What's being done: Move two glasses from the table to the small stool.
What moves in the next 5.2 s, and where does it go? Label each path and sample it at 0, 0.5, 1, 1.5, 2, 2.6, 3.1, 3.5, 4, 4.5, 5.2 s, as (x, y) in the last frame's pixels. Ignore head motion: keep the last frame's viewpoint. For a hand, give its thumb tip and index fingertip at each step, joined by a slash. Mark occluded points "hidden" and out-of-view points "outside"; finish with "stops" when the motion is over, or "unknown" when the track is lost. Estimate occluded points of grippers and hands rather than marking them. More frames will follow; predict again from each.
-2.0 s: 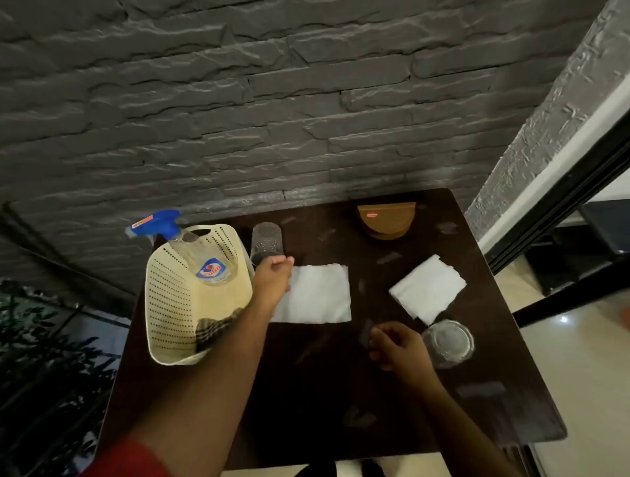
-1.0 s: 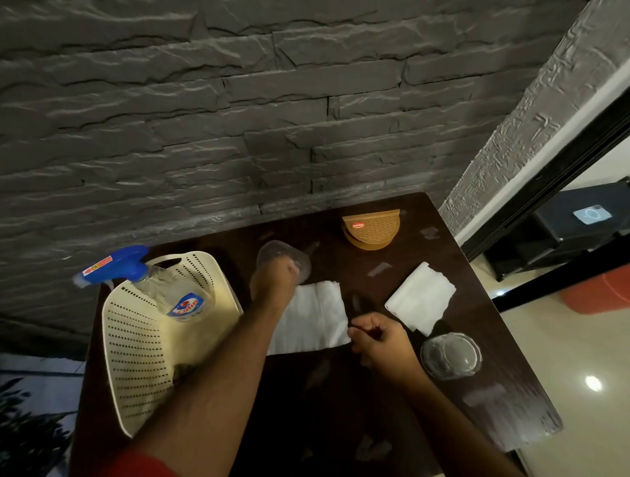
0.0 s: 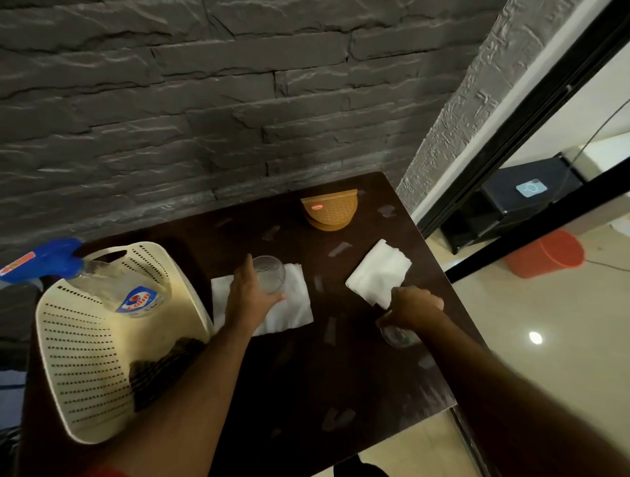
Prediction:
clear drinking glass: (267, 275) (268, 276) (267, 276) (267, 276) (278, 322) outside outside hidden hidden hidden outside
wide clear drinking glass: (399, 329) (386, 307) (370, 306) (371, 318) (367, 322) outside outside outside outside outside outside
left hand: (288, 294)/(247, 254) (288, 295)/(246, 256) (291, 294)/(245, 255) (287, 291)/(246, 260) (302, 334)/(248, 302) outside outside unknown
right hand: (379, 325)/(395, 307) (388, 293)/(392, 298) (350, 323)/(379, 300) (358, 345)/(385, 305) (360, 352)/(376, 307) outside outside outside outside outside outside

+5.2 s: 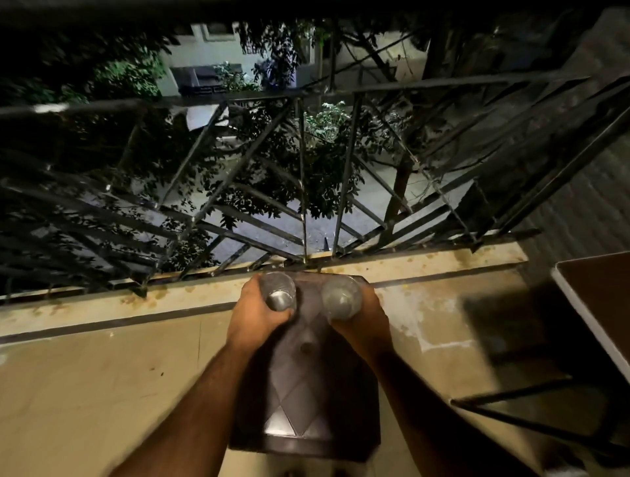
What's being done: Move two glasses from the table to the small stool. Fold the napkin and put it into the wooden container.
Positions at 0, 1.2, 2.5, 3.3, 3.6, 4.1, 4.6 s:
wide clear drinking glass: (342, 298) (357, 301) hidden hidden hidden hidden hidden
left hand: (298, 313)/(270, 279) (356, 288)/(318, 225) unknown
right hand: (329, 317)/(342, 294) (385, 302)/(427, 261) unknown

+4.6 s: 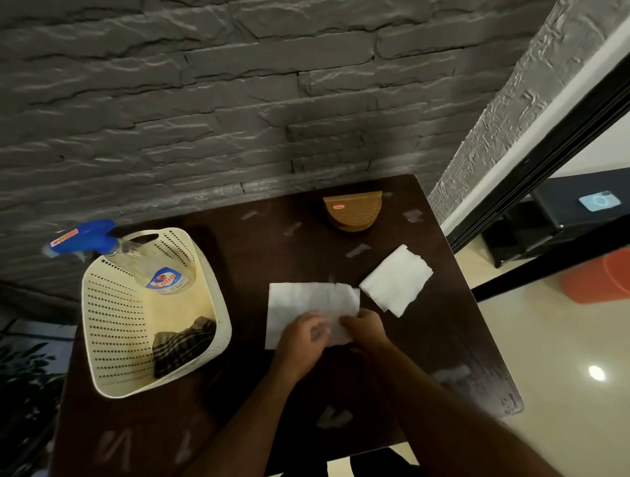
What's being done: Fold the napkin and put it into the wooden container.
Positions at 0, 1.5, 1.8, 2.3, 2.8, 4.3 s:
large white napkin: (311, 313) (306, 353) (309, 349) (309, 349) (309, 349) (290, 355)
small folded white napkin: (397, 280) (397, 280) (397, 280) (397, 280) (408, 296) (330, 346)
left hand: (331, 327)/(329, 315) (265, 378)/(258, 375) (294, 341)/(291, 336) (369, 283)/(358, 270) (397, 301)/(397, 301) (271, 367)/(262, 364)
right hand: (341, 316)/(344, 319) (357, 355)/(364, 354) (386, 309)/(391, 311) (398, 324)/(399, 325) (417, 280)/(399, 299) (337, 344)/(342, 340)

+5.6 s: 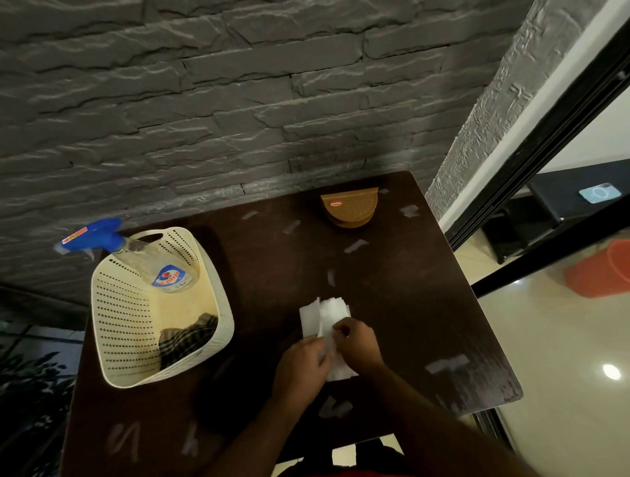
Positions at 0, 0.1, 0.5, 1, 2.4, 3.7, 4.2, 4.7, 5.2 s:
large white napkin: (315, 329) (323, 330) (330, 338) (328, 339) (332, 339) (332, 339) (332, 339) (341, 336) (304, 251)
semicircular wooden napkin holder: (350, 207) (350, 207) (350, 207) (350, 207) (347, 205) (311, 270) stops
left hand: (330, 344)/(329, 340) (343, 344)/(341, 343) (323, 347)/(327, 328) (322, 344)/(312, 321) (321, 251)/(313, 228) (295, 286)/(288, 257) (310, 311)/(295, 302) (332, 317)/(333, 308) (300, 271)/(293, 249)
right hand: (336, 331)/(333, 331) (344, 330)/(341, 329) (346, 337)/(339, 323) (336, 344)/(337, 325) (350, 215)/(349, 195) (331, 260)/(328, 259) (357, 281)/(357, 274) (337, 313)/(347, 302) (325, 248)/(321, 247)

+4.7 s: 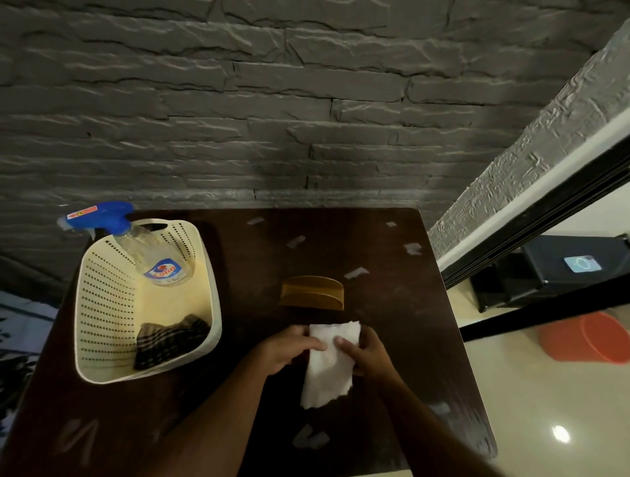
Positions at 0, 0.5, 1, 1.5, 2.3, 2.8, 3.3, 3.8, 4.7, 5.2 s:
large white napkin: (330, 364) (309, 271) (299, 284) (308, 288) (317, 290) (312, 305) (322, 336) (266, 406) outside outside
semicircular wooden napkin holder: (312, 293) (312, 293) (312, 293) (310, 294) (316, 295) (310, 310) (323, 341) (270, 417) outside outside
left hand: (327, 344)/(327, 333) (304, 291)/(300, 268) (288, 296)/(281, 268) (287, 280)/(291, 281) (305, 300)/(309, 263) (301, 311)/(305, 288) (311, 344)/(312, 320) (249, 437)/(237, 404) outside outside
right hand: (332, 340)/(342, 330) (332, 272)/(328, 270) (323, 287)/(318, 280) (329, 292)/(326, 282) (319, 299)/(325, 264) (321, 312)/(319, 292) (331, 345)/(328, 319) (275, 419)/(261, 392) outside outside

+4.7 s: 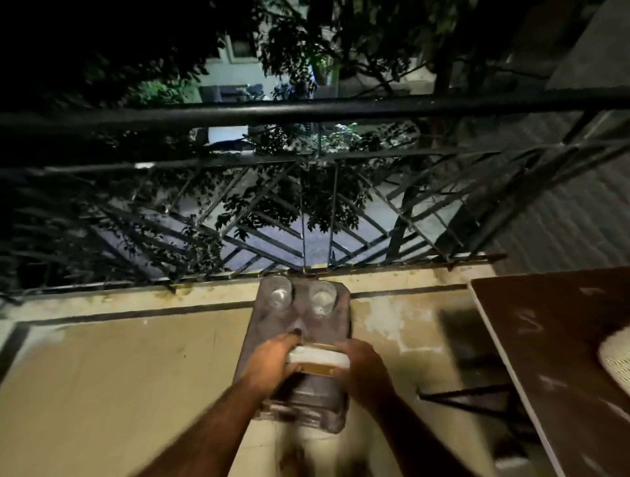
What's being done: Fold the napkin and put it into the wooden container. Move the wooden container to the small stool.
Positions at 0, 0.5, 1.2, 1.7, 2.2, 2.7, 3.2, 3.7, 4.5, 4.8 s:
large white napkin: (318, 357) (289, 337) (306, 341) (306, 341) hidden hidden hidden hidden hidden hidden
semicircular wooden napkin holder: (317, 363) (289, 342) (304, 351) (304, 351) hidden hidden hidden hidden hidden hidden
cream plastic basket: (617, 359) (617, 359) (617, 359) (617, 359) (617, 359) (617, 359) outside outside outside outside
left hand: (300, 365)/(303, 341) (275, 344)/(278, 323) (300, 343)/(299, 315) (510, 383)/(513, 354) outside outside outside outside outside outside
right hand: (333, 375)/(335, 357) (301, 339)/(304, 320) (325, 331)/(330, 323) (531, 399)/(536, 383) outside outside outside outside outside outside

